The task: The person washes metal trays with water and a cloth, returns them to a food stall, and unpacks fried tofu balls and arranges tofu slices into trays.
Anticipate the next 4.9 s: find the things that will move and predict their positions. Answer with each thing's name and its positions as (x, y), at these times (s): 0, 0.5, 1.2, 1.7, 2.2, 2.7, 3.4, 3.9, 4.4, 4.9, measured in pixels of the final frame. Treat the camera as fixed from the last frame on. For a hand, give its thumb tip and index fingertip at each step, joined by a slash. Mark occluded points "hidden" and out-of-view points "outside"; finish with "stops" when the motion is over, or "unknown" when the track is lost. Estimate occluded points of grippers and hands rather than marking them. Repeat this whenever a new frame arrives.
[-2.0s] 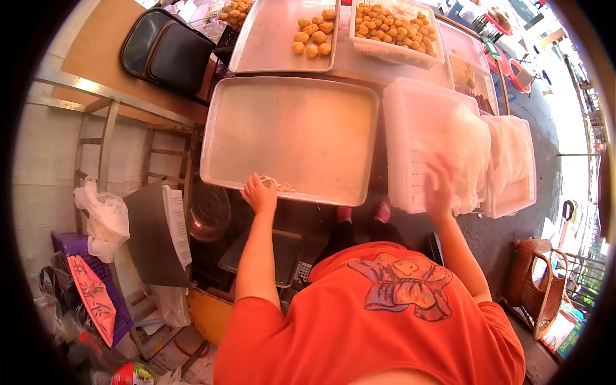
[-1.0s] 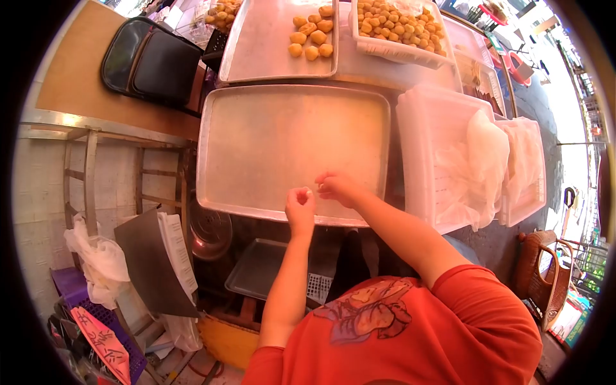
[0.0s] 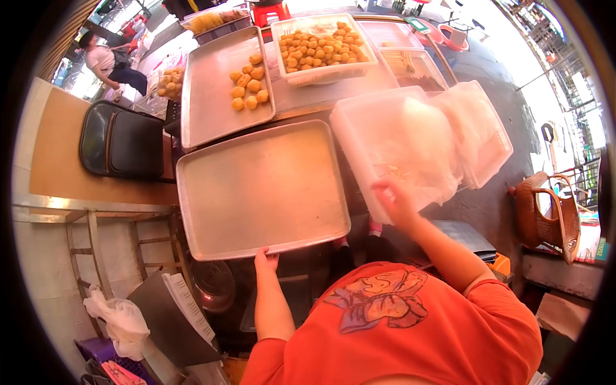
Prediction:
large empty metal tray: (262, 191) (259, 203) (280, 168) (455, 146) (513, 148) (537, 139) (551, 118) (564, 126) (571, 136) (572, 166)
left hand: (265, 245)/(266, 243) (259, 264)/(257, 262) (208, 290)/(209, 266) (316, 177)/(332, 162) (478, 92)/(470, 97) (531, 99)/(523, 98) (549, 86)/(544, 85) (565, 96)/(562, 97) (570, 108)/(567, 107) (578, 143)/(577, 142)
right hand: (376, 195)/(375, 187) (332, 223)/(333, 216) (418, 207)/(405, 191) (538, 204)/(533, 195) (558, 204)/(555, 198) (565, 183)/(562, 179) (570, 153)/(568, 152) (576, 154)/(575, 154) (581, 161)/(579, 162) (573, 190)/(571, 192)

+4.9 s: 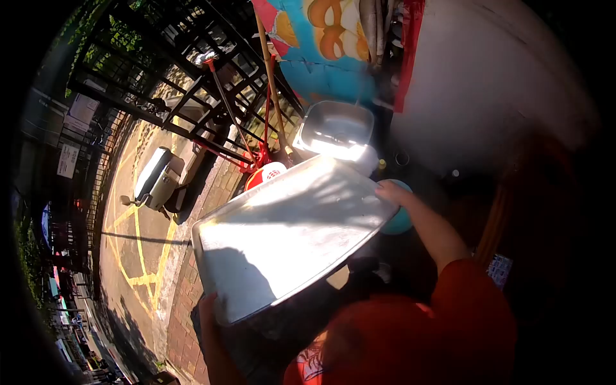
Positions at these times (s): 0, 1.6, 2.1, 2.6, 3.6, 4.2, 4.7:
large empty metal tray: (289, 236) (306, 145) (312, 156) (326, 164) (330, 160) (328, 159) (318, 159)
white washing cloth: hidden hidden (340, 129) (311, 138) (346, 114) (304, 169) (332, 107)
left hand: (211, 293)/(217, 292) (264, 176)/(264, 173) (282, 194)/(282, 194) (297, 207)/(297, 210) (296, 204)/(297, 204) (300, 204)/(299, 205) (293, 198)/(293, 193)
right hand: (375, 190)/(375, 189) (366, 157)/(370, 153) (343, 132)/(347, 128) (317, 134)/(317, 129) (348, 119)/(354, 112) (287, 177)/(287, 168) (325, 107)/(330, 100)

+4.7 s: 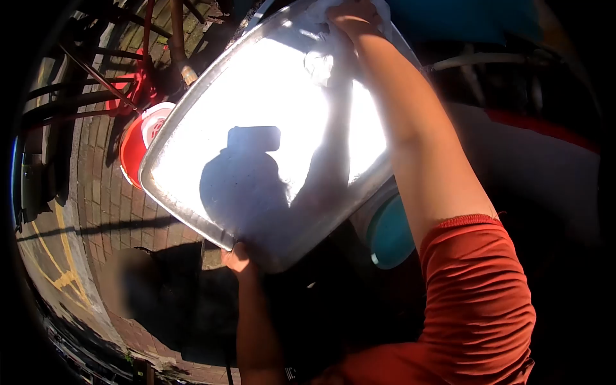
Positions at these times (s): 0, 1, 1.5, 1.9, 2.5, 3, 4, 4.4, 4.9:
large empty metal tray: (279, 135) (284, 136) (270, 153) (269, 149) (271, 137) (285, 131) (293, 139) (298, 137) (252, 145)
white washing cloth: (342, 17) (237, 188) (255, 102) (168, 128) (346, 17) (176, 113) (395, 53) (279, 183) (284, 135)
left hand: (241, 245)/(235, 228) (229, 237)/(229, 231) (209, 230)/(218, 216) (216, 242)/(216, 238) (214, 237)/(213, 234) (214, 239)/(213, 237) (218, 238)/(222, 236) (217, 242)/(226, 235) (178, 252)/(182, 248)
right hand: (324, 11)/outside (283, 191)/(266, 179) (233, 112)/(232, 95) (169, 151)/(149, 156) (310, 12)/outside (173, 109)/(159, 108) (399, 79)/(404, 62) (262, 212)/(261, 189) (282, 144)/(278, 119)

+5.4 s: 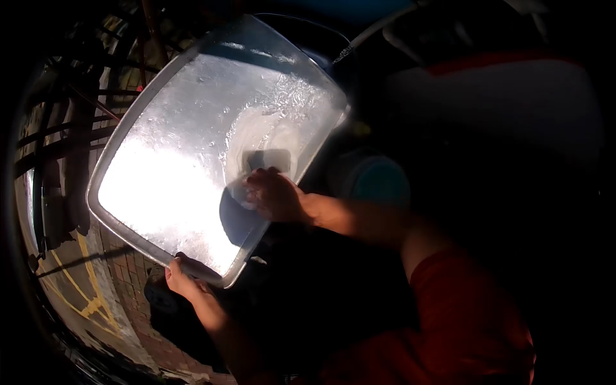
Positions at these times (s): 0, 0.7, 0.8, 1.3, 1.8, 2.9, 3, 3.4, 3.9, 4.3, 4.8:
large empty metal tray: (217, 154) (213, 161) (211, 161) (194, 171) (99, 165) (89, 295) (109, 337) (203, 366) outside (411, 375) (411, 374)
white washing cloth: (258, 154) (305, 104) (304, 114) (255, 196) (321, 109) (332, 125) stops
left hand: (177, 260)/(178, 259) (173, 262)/(173, 259) (178, 260)/(177, 259) (192, 273)/(187, 269) (181, 349)/(148, 342) outside outside (198, 348)/(190, 344) (328, 373)/(321, 366) (322, 358)/(316, 353) (396, 336)/(391, 334)
right hand: (257, 201)/(253, 195) (320, 128)/(321, 126) (301, 147)/(302, 146) (261, 179)/(254, 183) (340, 117)/(341, 105) (448, 1)/outside (437, 46)/(459, 30) outside/(252, 376) outside/(356, 376) (390, 382)/(387, 377) (399, 378)/(394, 377)

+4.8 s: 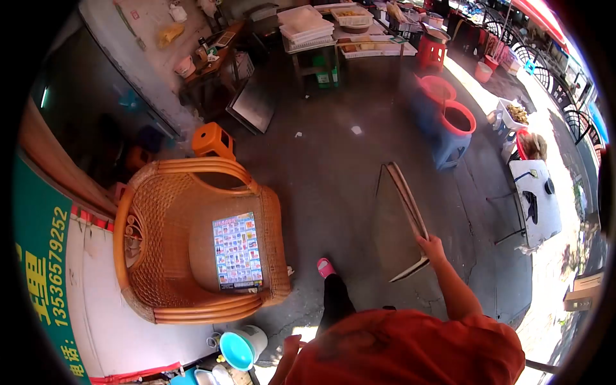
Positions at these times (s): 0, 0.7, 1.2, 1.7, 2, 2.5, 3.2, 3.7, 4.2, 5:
large empty metal tray: (402, 221) (310, 89) (255, 53) (248, 31) (249, 10) (270, 3) (297, 16) stops
left hand: (302, 335)/(301, 338) (259, 82)/(269, 98) (236, 43)/(237, 49) (231, 24)/(230, 25) (232, 8)/(232, 9) (254, 2)/(256, 3) (281, 19)/(281, 19) (287, 9)/(290, 10) (285, 12)/(290, 14) (288, 5)/(291, 8)
right hand: (418, 237)/(419, 242) (326, 95)/(332, 97) (274, 54)/(278, 52) (279, 48)/(282, 48) (299, 54)/(301, 56) (282, 59)/(282, 61) (266, 34)/(268, 36) (283, 14)/(284, 15) (290, 15)/(297, 17) (296, 2)/(299, 7)

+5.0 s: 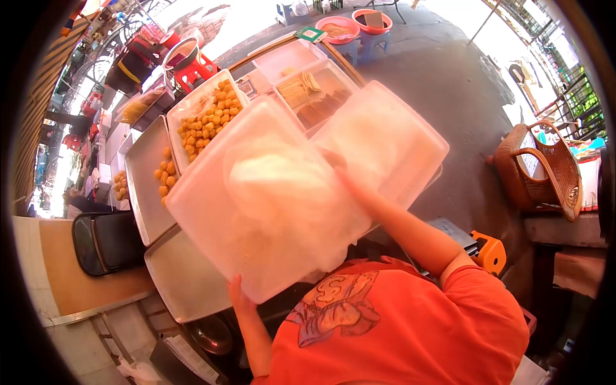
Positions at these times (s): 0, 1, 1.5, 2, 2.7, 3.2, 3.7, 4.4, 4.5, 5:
white plastic basket lined with cheesecloth: (269, 197) (263, 216) (305, 190) (339, 172) (281, 208) (358, 118) (282, 171) (274, 218) (273, 217) (284, 225)
white slotted plastic basket: hidden hidden hidden hidden (232, 230) (210, 241) (182, 279) (187, 272) stops
white slotted plastic basket: hidden hidden (251, 239) (279, 222) (279, 222) (279, 222) (279, 222) hidden hidden hidden
left hand: (237, 274)/(243, 261) (237, 274)/(238, 262) (227, 262)/(229, 260) (253, 257)/(246, 256) (229, 263)/(234, 253) (176, 302)/(170, 289) (198, 296)/(192, 286) (238, 265)/(239, 259) (252, 263)/(242, 255) (246, 257)/(232, 247)
right hand: (338, 170)/(328, 176) (327, 208)/(313, 193) (385, 219)/(375, 207) (402, 235)/(397, 225) (350, 232)/(341, 207) (411, 180)/(396, 175) (347, 203)/(340, 184) (323, 207)/(317, 190) (324, 207)/(321, 186) (339, 215)/(338, 196)

